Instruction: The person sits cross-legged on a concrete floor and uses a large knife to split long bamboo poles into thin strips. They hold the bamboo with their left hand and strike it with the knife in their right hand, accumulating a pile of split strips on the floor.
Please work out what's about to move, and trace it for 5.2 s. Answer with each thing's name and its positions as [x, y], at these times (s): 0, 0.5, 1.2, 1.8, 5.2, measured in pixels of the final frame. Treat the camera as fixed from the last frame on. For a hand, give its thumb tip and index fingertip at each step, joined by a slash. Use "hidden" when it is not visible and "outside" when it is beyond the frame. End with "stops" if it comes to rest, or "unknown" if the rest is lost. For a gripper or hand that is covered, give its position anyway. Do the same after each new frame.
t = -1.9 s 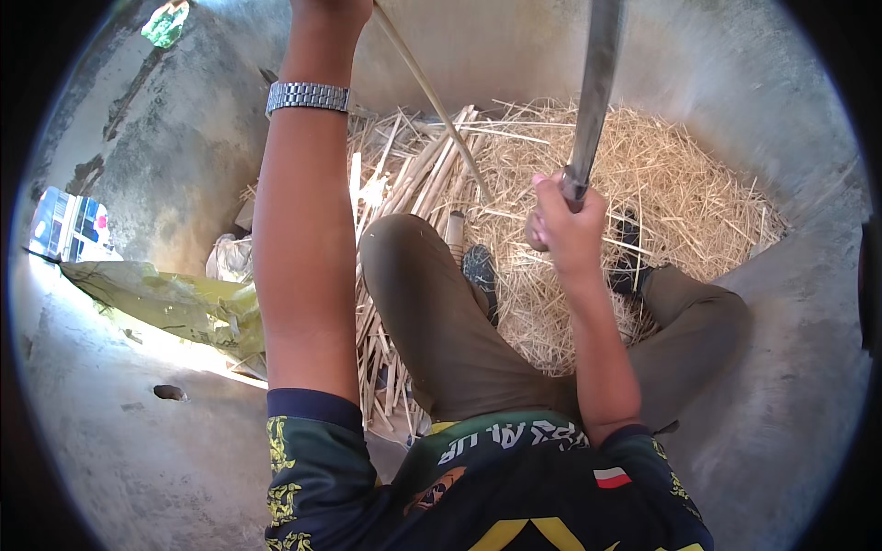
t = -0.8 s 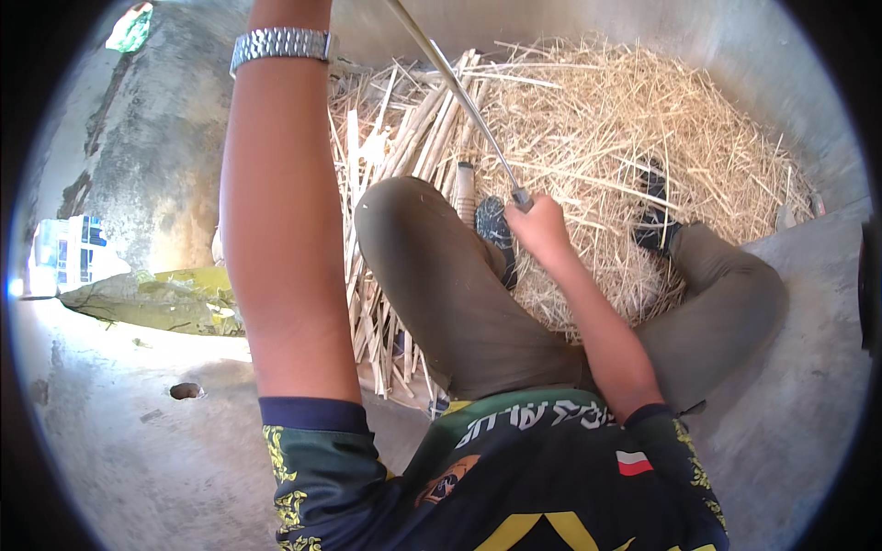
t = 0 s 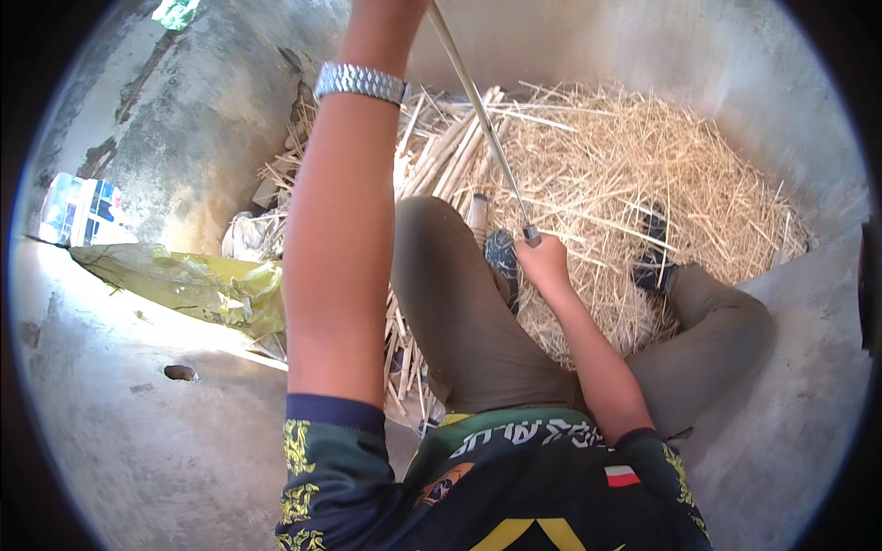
thin bamboo strip: [462, 74] [452, 71] [479, 67] [462, 63] [430, 61]
large machete-style knife: [506, 172] [647, 132] [522, 158] [516, 185] [515, 243]
right hand: [523, 241]/[527, 253] [556, 197]/[565, 220] [523, 229]/[539, 236] [520, 243]/[522, 251] [510, 282]/[520, 286]

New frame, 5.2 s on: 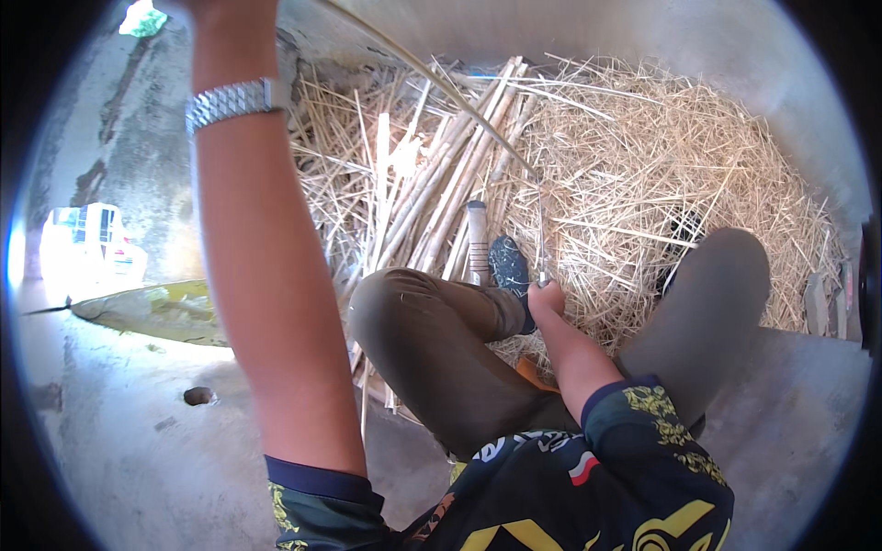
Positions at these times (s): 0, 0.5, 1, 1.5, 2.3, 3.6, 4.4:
thin bamboo strip: [420, 66] [337, 240] [378, 63] [395, 79] [372, 154] [398, 123] [386, 132]
large machete-style knife: [542, 241] [541, 235] [542, 214] [545, 205] [567, 164] [551, 181] [606, 190]
right hand: [534, 285]/[544, 288] [530, 273]/[532, 279] [532, 251]/[537, 254] [550, 259]/[557, 261] [545, 272]/[550, 284] [561, 279]/[567, 289] [566, 272]/[573, 285]

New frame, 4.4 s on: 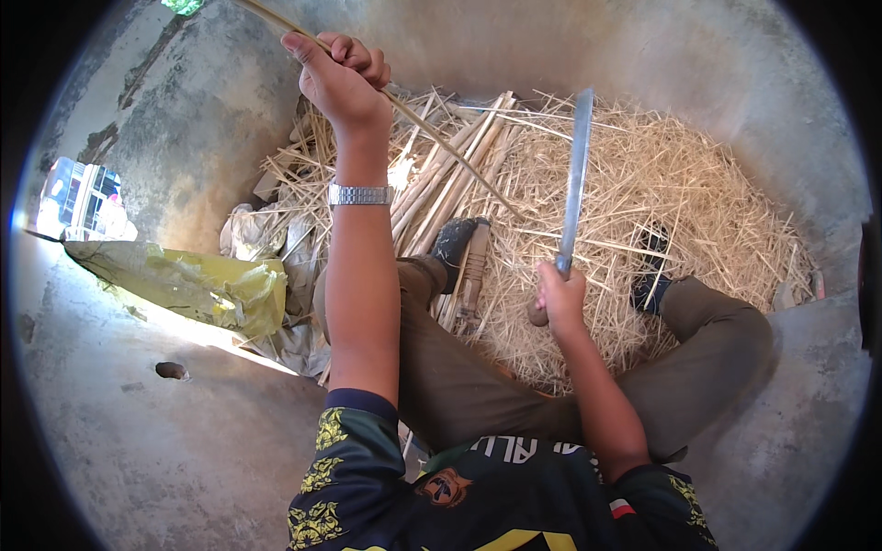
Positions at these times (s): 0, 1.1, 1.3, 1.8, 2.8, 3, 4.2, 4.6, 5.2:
thin bamboo strip: [408, 113] [437, 108] [451, 102] [451, 107] [437, 110] [445, 104] [419, 107] [444, 112] [454, 116]
large machete-style knife: [573, 196] [517, 192] [529, 223] [530, 233] [531, 239] [534, 238] [540, 214] [553, 232] [536, 251]
left hand: [280, 41]/[341, 57] [313, 21]/[376, 49] [330, 10]/[391, 47] [334, 9]/[393, 43] [314, 18]/[372, 41] [328, 9]/[384, 38] [303, 29]/[355, 45] [327, 5]/[376, 34] [355, 6]/[403, 36]
right hand: [538, 269]/[545, 281] [529, 263]/[533, 274] [534, 283]/[537, 286] [533, 285]/[538, 290] [539, 293]/[544, 298] [527, 293]/[530, 297] [537, 270]/[541, 279] [549, 282]/[554, 287] [535, 296]/[539, 304]

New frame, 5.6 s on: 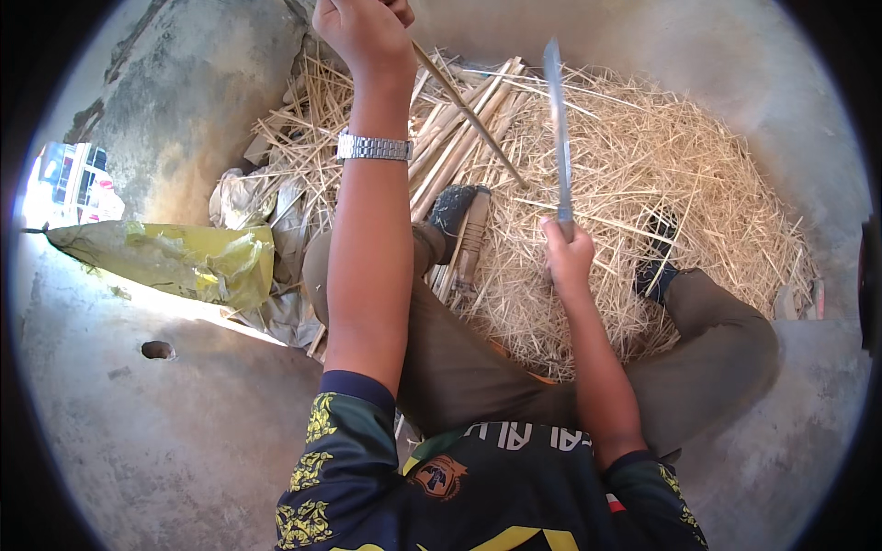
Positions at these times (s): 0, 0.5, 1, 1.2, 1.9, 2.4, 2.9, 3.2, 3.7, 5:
thin bamboo strip: [441, 80] [375, 74] [350, 81] [344, 151] [308, 158] [275, 193] [272, 108] [381, 23] [352, 40] [408, 80]
large machete-style knife: [562, 149] [538, 231] [488, 162] [552, 193] [564, 138] [617, 205] [626, 147] [616, 138] [652, 87] [510, 209]
right hand: [545, 225]/[551, 241] [546, 276]/[552, 284] [525, 240]/[533, 243] [550, 250]/[551, 257] [565, 215]/[571, 218] [586, 241]/[584, 253] [582, 210]/[585, 226] [577, 205]/[580, 222] [601, 192]/[613, 223] [521, 298]/[530, 313]

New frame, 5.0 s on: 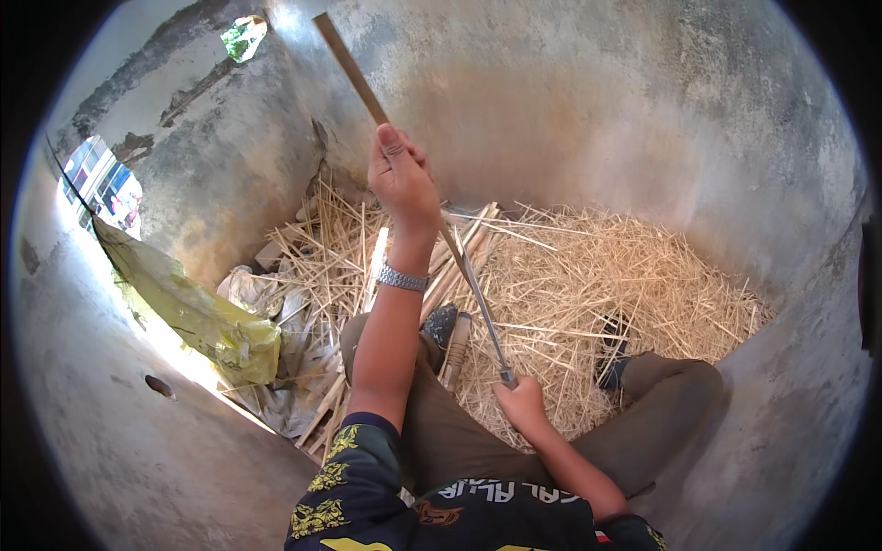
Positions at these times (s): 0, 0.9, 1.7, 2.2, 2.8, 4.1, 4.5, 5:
thin bamboo strip: [438, 220] [436, 223] [453, 239] [437, 229] [438, 231] [444, 249] [440, 243] [447, 256]
large machete-style knife: [487, 317] [607, 305] [549, 314] [503, 296] [496, 319] [493, 329] [573, 300] [574, 273]
left hand: [382, 131]/[409, 152] [377, 131]/[412, 151] [405, 138]/[432, 161] [382, 133]/[413, 153] [379, 132]/[409, 149] [383, 129]/[414, 147] [384, 127]/[413, 148] [406, 127]/[434, 158]
right hand: [497, 382]/[504, 394] [524, 366]/[526, 375] [509, 371]/[512, 385] [516, 362]/[523, 374] [500, 382]/[510, 389] [497, 394]/[503, 402] [506, 375]/[510, 382] [522, 350]/[524, 364]

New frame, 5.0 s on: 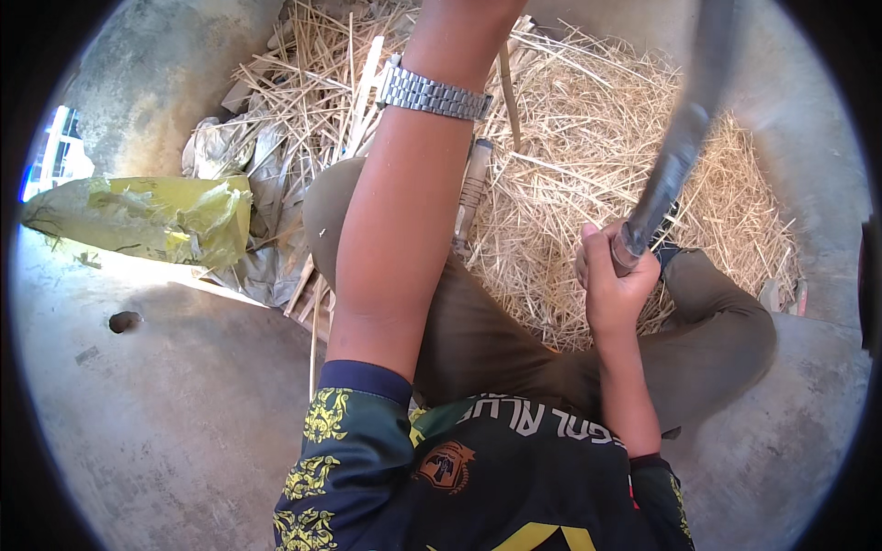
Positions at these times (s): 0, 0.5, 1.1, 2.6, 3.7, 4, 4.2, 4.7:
thin bamboo strip: [504, 62] [558, 65] [518, 40] [189, 204] [304, 252] [141, 127] hidden outside
large machete-style knife: [681, 145] [541, 177] [530, 194] [576, 129] [658, 185] [652, 150] [661, 142] [761, 99]
right hand: [584, 228]/[582, 249] [528, 236]/[538, 246] [532, 240]/[534, 249] [559, 185]/[560, 191] [609, 188]/[612, 195] [612, 171]/[616, 181] [625, 161]/[627, 172] [711, 148]/[709, 174]

